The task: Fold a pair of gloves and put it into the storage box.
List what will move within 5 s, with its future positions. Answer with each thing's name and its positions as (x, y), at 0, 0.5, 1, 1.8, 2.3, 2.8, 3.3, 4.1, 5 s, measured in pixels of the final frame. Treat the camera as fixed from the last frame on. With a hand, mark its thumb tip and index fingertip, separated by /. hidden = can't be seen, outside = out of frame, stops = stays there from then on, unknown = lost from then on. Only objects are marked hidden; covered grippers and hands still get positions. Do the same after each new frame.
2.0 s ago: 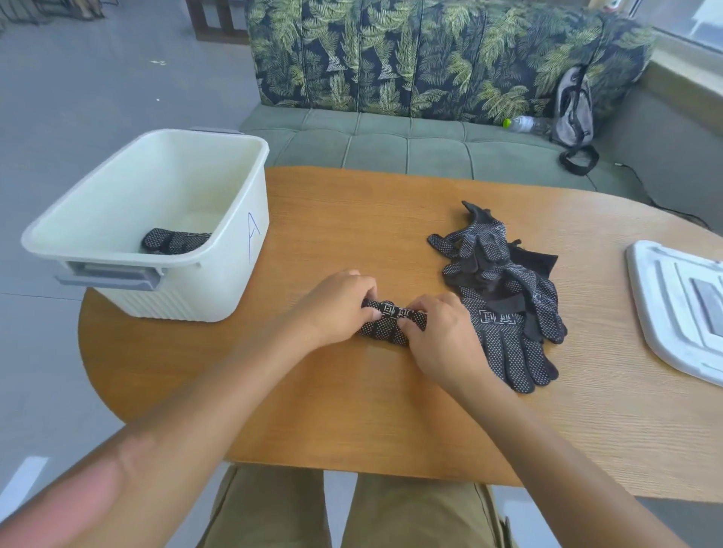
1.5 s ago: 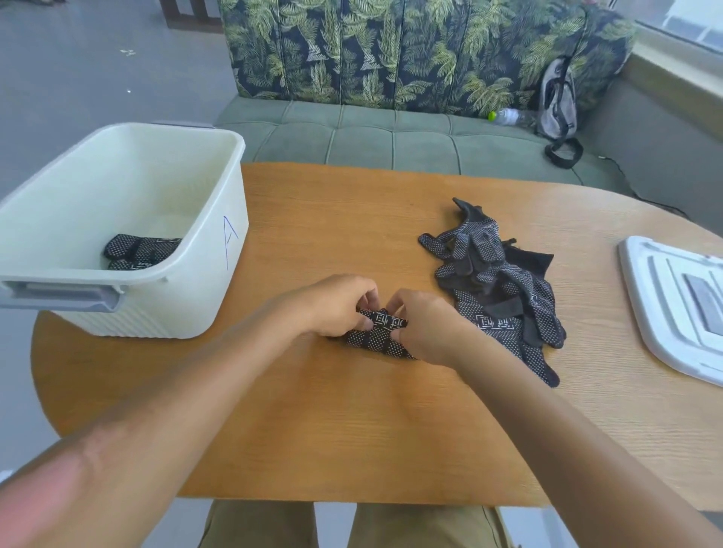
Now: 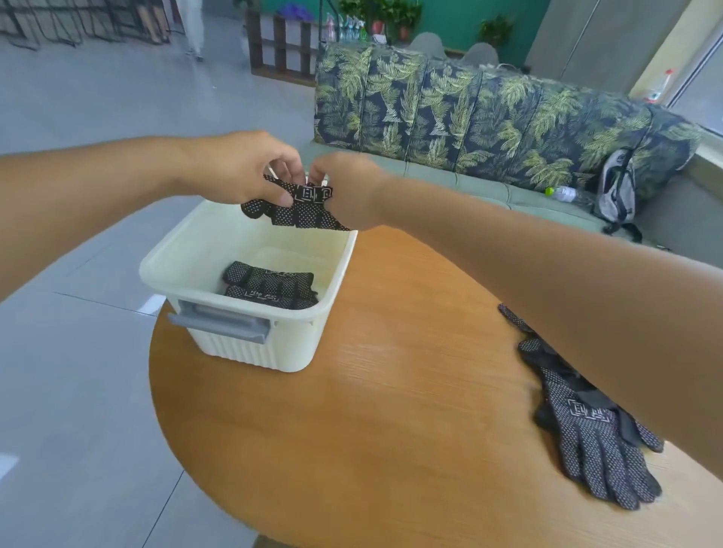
folded pair of black dotted gloves: (298, 207) (282, 247) (281, 262) stops
black dotted glove with logo: (596, 435) (596, 435) (596, 435) (596, 435) (596, 435) (565, 449) (588, 429) (471, 390) (511, 310)
black knit glove: hidden hidden hidden hidden hidden hidden (588, 433) (468, 396) (516, 319)
left hand: (291, 206)/(301, 191) (275, 243)/(282, 229) (278, 257)/(285, 243) (330, 230)/(321, 226) (434, 348)/(428, 341) (411, 374)/(393, 380) (410, 374)/(395, 382) (402, 377)/(392, 379) (387, 365)/(395, 370)
right hand: (334, 192)/(315, 177) (306, 224)/(303, 228) (296, 253)/(301, 247) (331, 226)/(330, 216) (495, 384)/(489, 371) (550, 393)/(567, 386) (595, 371)/(578, 358) (532, 411)/(536, 388) (523, 274)/(536, 253)

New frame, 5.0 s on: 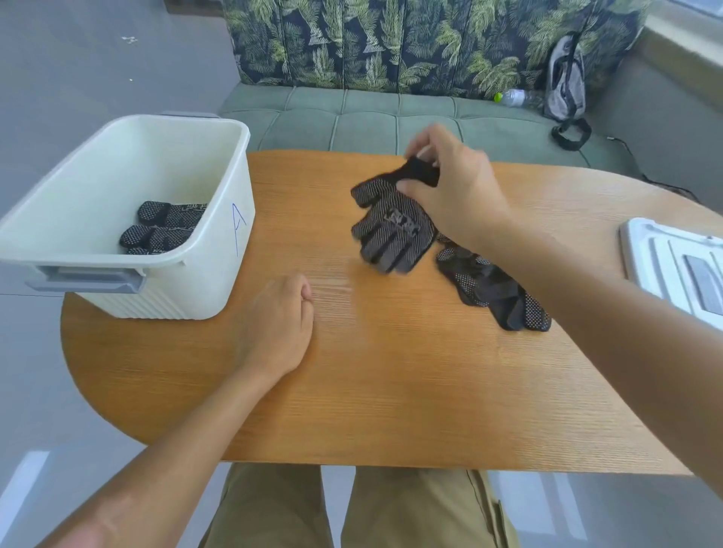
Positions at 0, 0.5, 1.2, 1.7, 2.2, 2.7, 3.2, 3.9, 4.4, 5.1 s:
black dotted glove with logo: (396, 219) (377, 293) (373, 205) (370, 300) (372, 256) (361, 224) (374, 297) (384, 285) (387, 288) (390, 298)
black knit glove: (394, 226) (369, 301) (376, 311) (376, 311) (376, 311) (376, 311) (376, 311) (381, 296) (387, 298) (392, 306)
left hand: (299, 296)/(307, 300) (298, 295)/(303, 297) (301, 295)/(307, 301) (304, 299)/(307, 301) (317, 251)/(321, 263) (296, 297)/(294, 300) (295, 301)/(292, 301) (376, 310)/(386, 286) (379, 339)/(381, 320) (377, 353)/(389, 349)
right hand: (403, 180)/(413, 155) (373, 357)/(381, 335) (374, 156)/(382, 152) (405, 348)/(394, 348) (403, 219)/(394, 211) (396, 224)/(382, 214) (405, 352)/(393, 344) (400, 318)/(396, 286) (402, 288)/(395, 269) (404, 301)/(398, 273)

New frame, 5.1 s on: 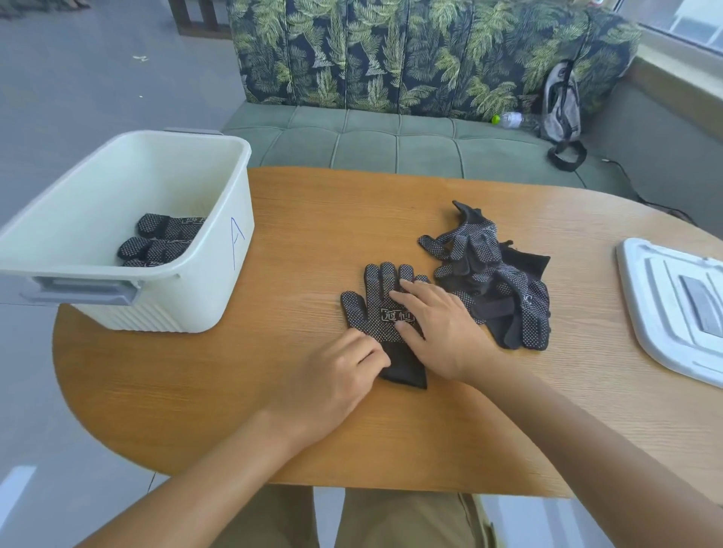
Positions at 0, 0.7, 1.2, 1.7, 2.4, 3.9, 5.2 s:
black dotted glove with logo: (386, 314) (396, 315) (401, 311) (401, 311) (398, 315) (392, 313) (386, 300)
black knit glove: (386, 323) (396, 325) (402, 320) (402, 318) (399, 321) (393, 317) (386, 302)
left hand: (371, 371)/(384, 367) (378, 351)/(380, 338) (386, 331)/(372, 317) (396, 349)/(384, 329) (382, 327)/(376, 309) (378, 316)/(364, 297) (369, 283)/(378, 279)
right hand: (400, 318)/(395, 290) (415, 360)/(421, 354) (416, 344)/(432, 346) (412, 361)/(414, 339) (415, 328)/(420, 331) (411, 317)/(419, 302) (401, 293)/(385, 281)

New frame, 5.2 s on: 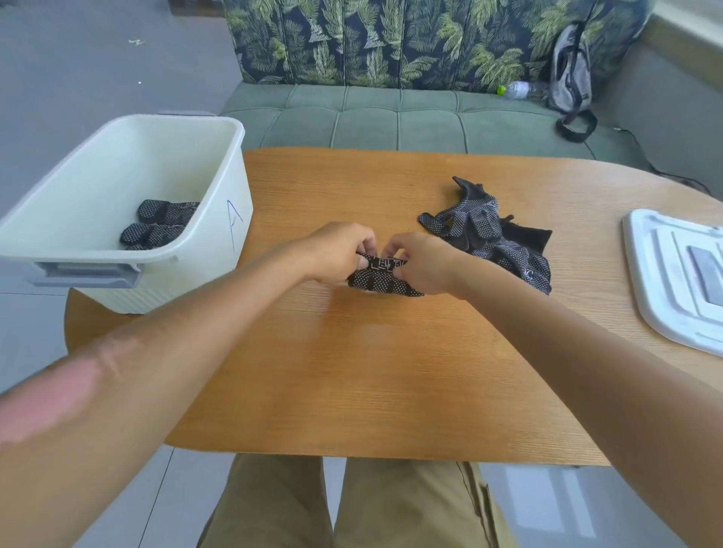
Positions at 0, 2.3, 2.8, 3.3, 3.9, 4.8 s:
black dotted glove with logo: (382, 277) (165, 257) (163, 265) (155, 268) (151, 235) (151, 235)
black knit glove: (382, 279) (165, 260) (163, 268) (155, 271) (151, 237) (151, 237)
left hand: (366, 261)/(375, 257) (150, 253)/(156, 251) (142, 261)/(142, 249) (136, 268)/(132, 257) (187, 175)/(187, 182) (343, 304)/(327, 310)

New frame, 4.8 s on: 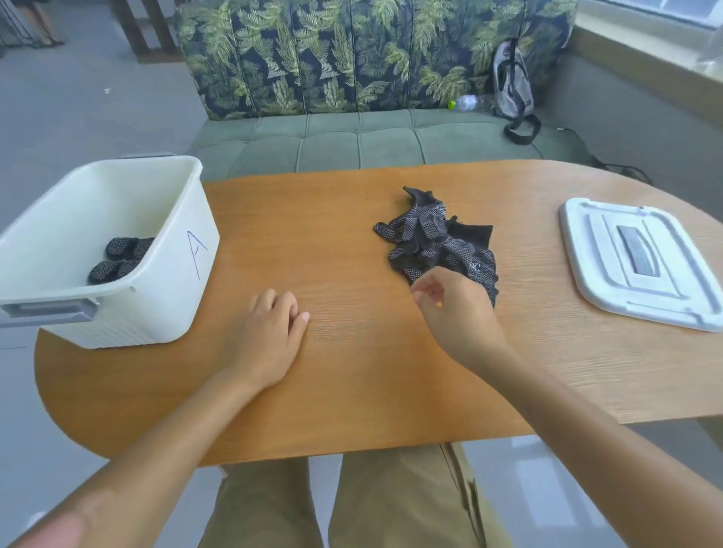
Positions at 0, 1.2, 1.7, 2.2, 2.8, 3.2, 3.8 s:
black knit glove: (423, 218) (418, 225) (413, 210) (320, 196) (329, 296) stops
black dotted glove with logo: (470, 249) (470, 249) (470, 249) (465, 248) (460, 247) (463, 247) (472, 212)
left hand: (307, 313)/(292, 321) (303, 310)/(288, 321) (303, 311)/(286, 321) (297, 309)/(287, 321) (305, 305)/(316, 286) (308, 306)/(312, 303) (309, 306)/(301, 310)
right hand: (421, 290)/(415, 289) (434, 213)/(428, 195) (408, 181)/(423, 166) (337, 232)/(332, 210) (463, 230)/(460, 220) (477, 225)/(475, 226) (498, 156)/(500, 153)

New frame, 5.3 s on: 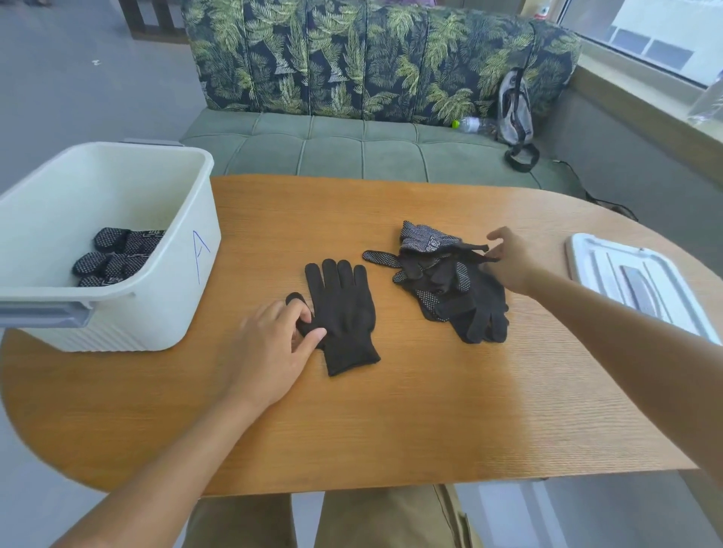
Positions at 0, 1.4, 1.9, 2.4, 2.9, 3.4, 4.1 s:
black dotted glove with logo: (463, 285) (346, 203) (328, 298) (323, 273) (331, 304) (336, 310) (339, 311)
left hand: (321, 327)/(308, 324) (283, 319)/(286, 312) (280, 322)/(279, 305) (282, 318)/(277, 298) (282, 324)/(277, 304) (285, 323)/(284, 300) (341, 381)/(331, 348)
right hand: (483, 270)/(490, 243) (359, 150)/(360, 150) (362, 356)/(349, 335) (350, 246)/(346, 246) (347, 356)/(339, 354) (362, 362)/(346, 344) (400, 352)/(372, 336)

